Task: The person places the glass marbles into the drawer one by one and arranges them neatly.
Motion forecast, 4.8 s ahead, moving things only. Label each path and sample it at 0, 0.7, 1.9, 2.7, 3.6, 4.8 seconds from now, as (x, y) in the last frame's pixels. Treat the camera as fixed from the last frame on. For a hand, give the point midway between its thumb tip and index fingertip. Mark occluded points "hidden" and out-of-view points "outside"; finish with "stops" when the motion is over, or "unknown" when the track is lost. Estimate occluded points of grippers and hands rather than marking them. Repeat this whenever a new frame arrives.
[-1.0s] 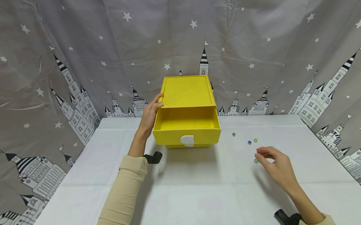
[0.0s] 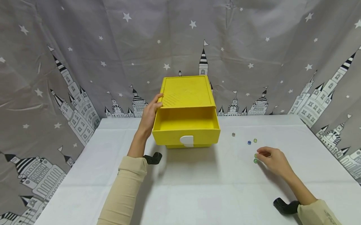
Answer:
yellow glass marble: (256, 156) (256, 155) (256, 156) (256, 155) (258, 146) (258, 142)
right hand: (249, 153) (248, 155) (248, 155) (249, 154) (249, 147) (250, 142)

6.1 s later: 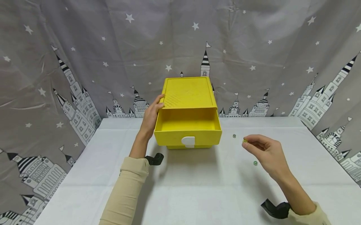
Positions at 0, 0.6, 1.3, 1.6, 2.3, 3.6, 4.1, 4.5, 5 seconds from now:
yellow glass marble: (245, 141) (235, 134) (217, 123) (215, 119) (210, 117) hidden hidden hidden hidden
right hand: (236, 142) (227, 135) (210, 124) (207, 121) (202, 119) (202, 119) (204, 120) (208, 120) (217, 123)

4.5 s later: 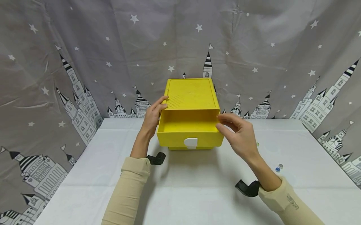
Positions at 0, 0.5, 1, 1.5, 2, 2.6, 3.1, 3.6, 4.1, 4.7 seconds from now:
right hand: (211, 121) (220, 124) (227, 132) (236, 143) (245, 152) (250, 156) (251, 157) (250, 159) (251, 163) (249, 166)

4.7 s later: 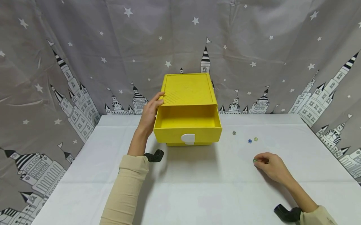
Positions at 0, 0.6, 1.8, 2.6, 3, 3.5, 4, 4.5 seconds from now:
green glass marble: (254, 161) (254, 160) (257, 157) (262, 150) (262, 149) (252, 142) (241, 140) (233, 131)
right hand: (247, 162) (247, 162) (249, 157) (254, 150) (253, 149) (244, 145) (234, 142) (225, 133)

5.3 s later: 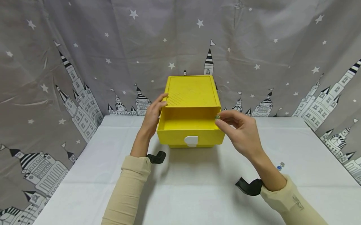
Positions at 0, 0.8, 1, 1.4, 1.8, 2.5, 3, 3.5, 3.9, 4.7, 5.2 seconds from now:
right hand: (211, 120) (208, 117) (209, 118) (210, 118) (211, 119) (216, 125) (226, 135) (238, 142) (247, 147) (262, 155) (269, 159)

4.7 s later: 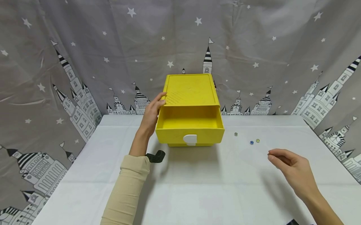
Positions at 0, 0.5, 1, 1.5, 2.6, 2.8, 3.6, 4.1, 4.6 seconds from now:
right hand: (260, 153) (267, 157) (272, 159) (274, 158) (270, 164) stops

